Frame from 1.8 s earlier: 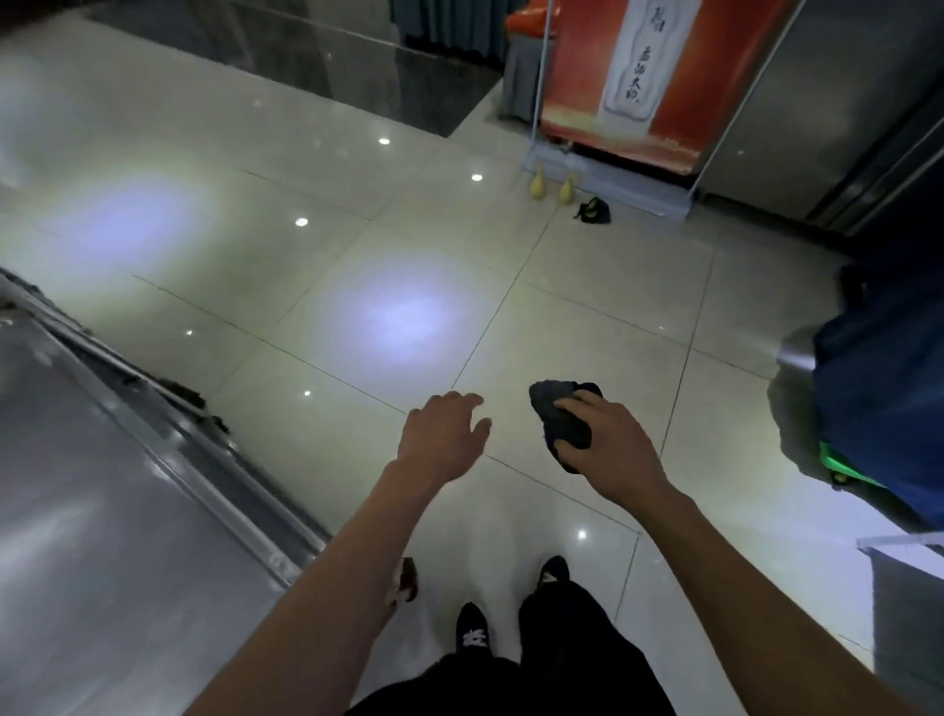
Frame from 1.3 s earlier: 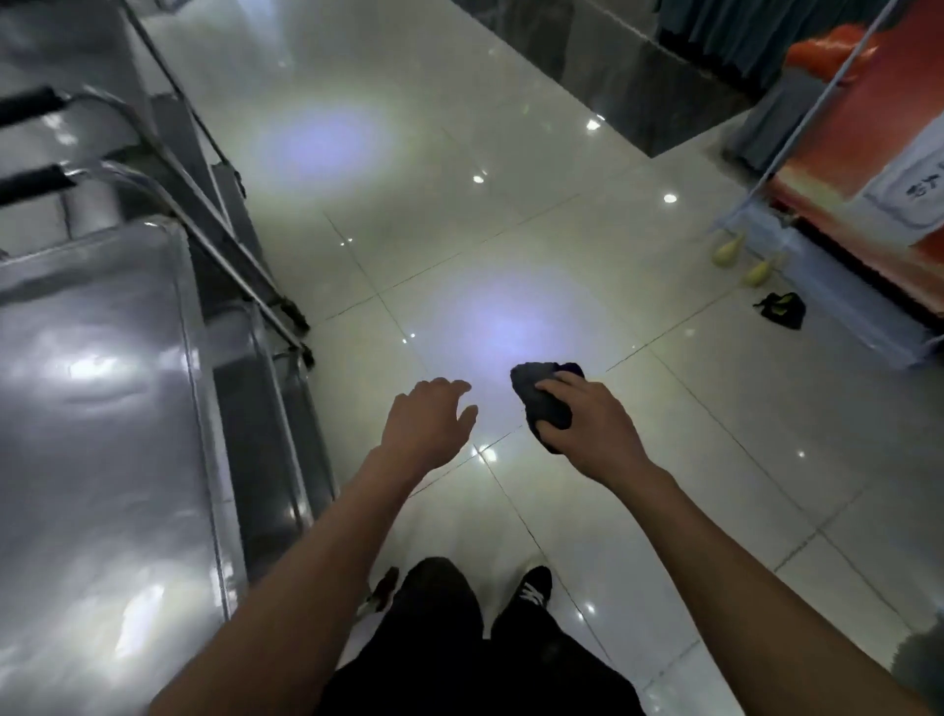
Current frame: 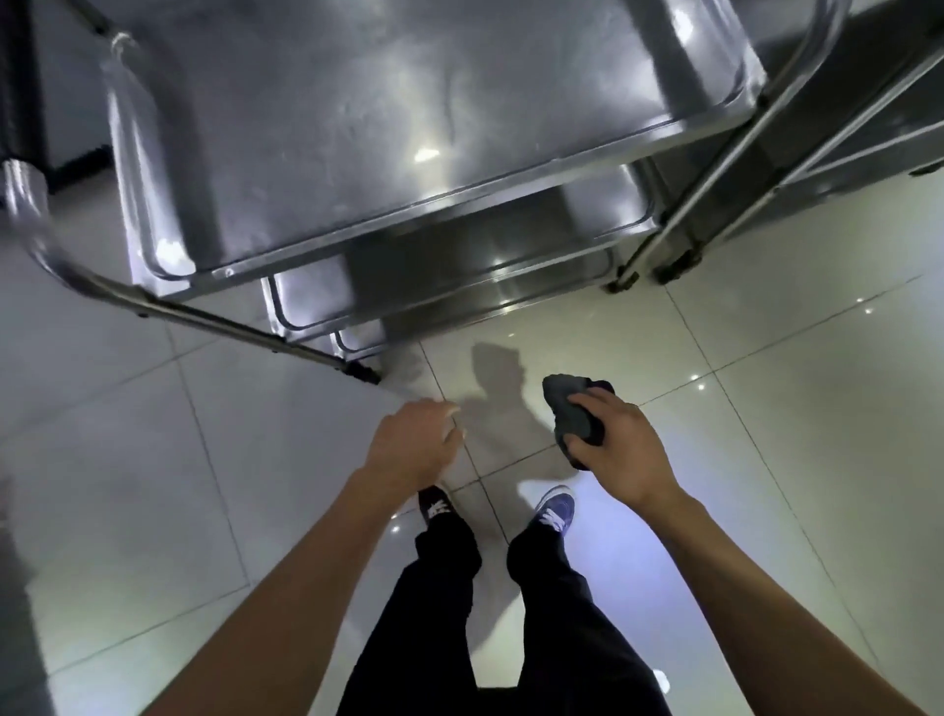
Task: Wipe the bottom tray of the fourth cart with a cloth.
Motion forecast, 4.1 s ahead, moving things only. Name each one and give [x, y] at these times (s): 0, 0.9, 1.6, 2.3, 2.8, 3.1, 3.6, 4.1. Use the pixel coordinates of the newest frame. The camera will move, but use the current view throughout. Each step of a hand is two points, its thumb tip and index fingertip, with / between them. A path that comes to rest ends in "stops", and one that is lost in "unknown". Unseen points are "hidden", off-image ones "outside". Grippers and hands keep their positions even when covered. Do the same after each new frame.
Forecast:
dark folded cloth: [577, 415] [419, 383] [409, 336] [411, 317] [354, 327] [352, 327] [417, 312] [480, 303]
left hand: [458, 423]/[456, 404] [375, 409]/[371, 396] [366, 372]/[361, 358] [369, 372]/[363, 351] [361, 374]/[357, 355] [366, 376]/[357, 355] [397, 359]/[392, 344] [420, 366]/[415, 353]
right hand: [569, 441]/[570, 399] [420, 397]/[412, 376] [409, 345]/[405, 326] [405, 330]/[399, 313] [352, 342]/[338, 329] [351, 342]/[337, 331] [412, 326]/[403, 311] [475, 317]/[470, 300]

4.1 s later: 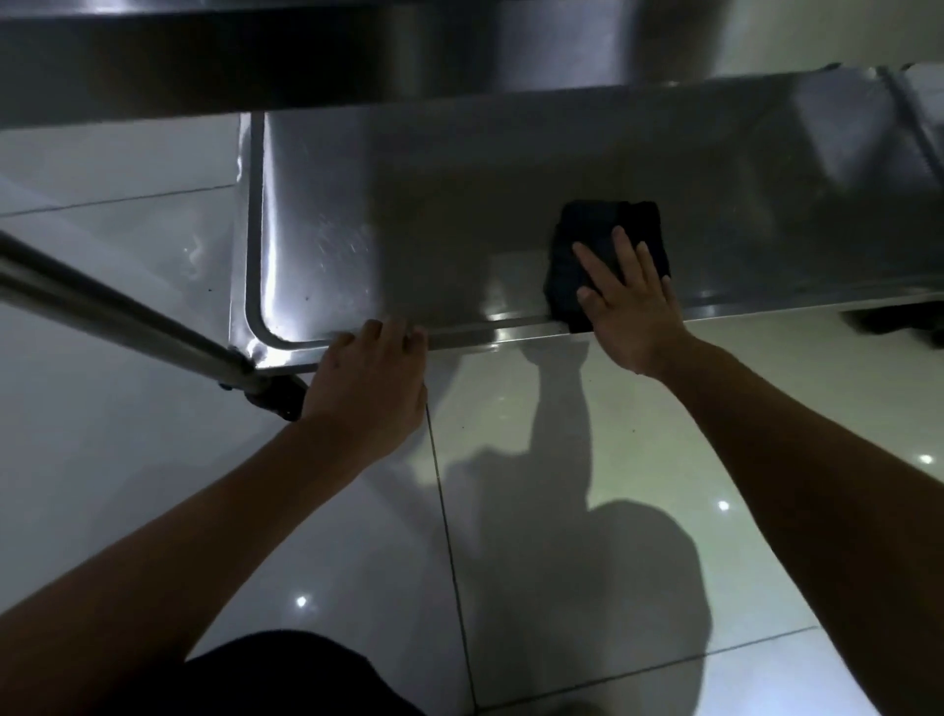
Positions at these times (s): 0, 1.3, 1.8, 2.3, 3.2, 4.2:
dark folded cloth: [606, 263] [259, 239] [348, 205] [585, 202] [510, 291] [719, 252]
left hand: [409, 381]/[406, 344] [299, 365]/[309, 333] [314, 335]/[315, 330] [443, 346]/[445, 313] [441, 340]/[441, 307] [662, 295]/[647, 288]
right hand: [584, 294]/[577, 254] [232, 267]/[216, 223] [322, 224]/[311, 188] [560, 208]/[561, 168] [487, 315]/[485, 271] [711, 278]/[692, 237]

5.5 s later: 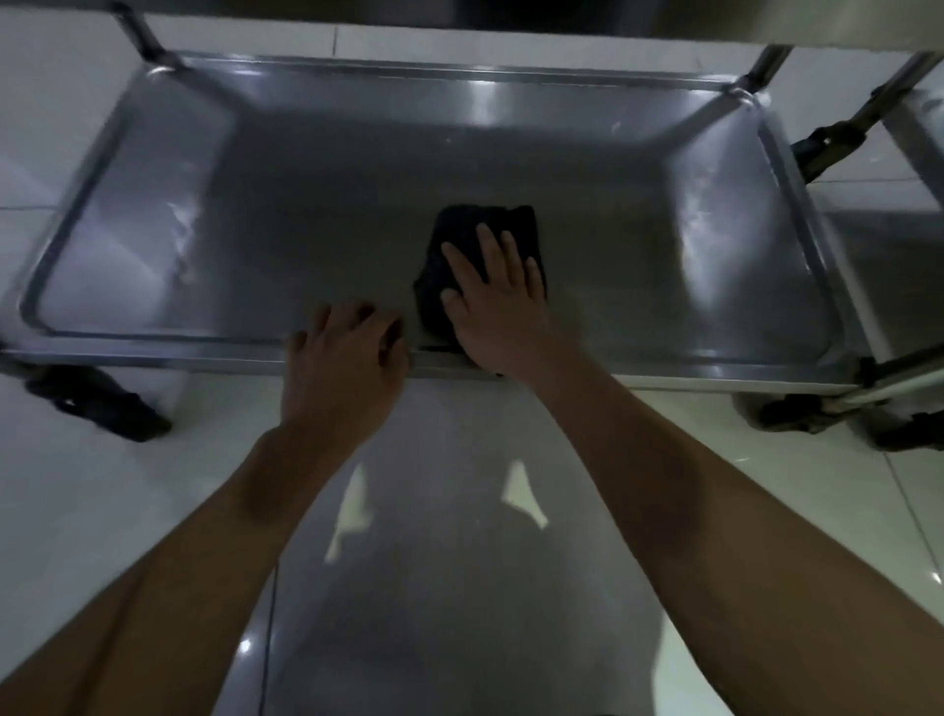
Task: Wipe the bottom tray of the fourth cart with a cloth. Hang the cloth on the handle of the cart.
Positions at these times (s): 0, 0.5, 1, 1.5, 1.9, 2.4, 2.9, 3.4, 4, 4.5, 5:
dark folded cloth: [481, 272] [493, 264] [789, 282] [678, 255] [433, 222] [503, 221] [768, 225] [789, 330] [452, 315] [309, 334] [105, 483]
left hand: [394, 344]/[389, 325] [419, 327]/[411, 323] [609, 335]/[584, 324] [497, 310]/[473, 297] [417, 330]/[407, 309] [467, 296]/[453, 304] [690, 376]/[621, 323] [674, 388]/[637, 315] [346, 400]/[346, 340] [201, 376]/[217, 352] outside
right hand: [448, 291]/[450, 243] [469, 276]/[469, 232] [761, 279]/[775, 238] [649, 252]/[656, 211] [407, 233]/[397, 196] [479, 230]/[473, 191] [744, 227]/[751, 191] [765, 350]/[762, 313] [420, 343]/[422, 297] [297, 387]/[287, 333] [88, 593]/[113, 455]

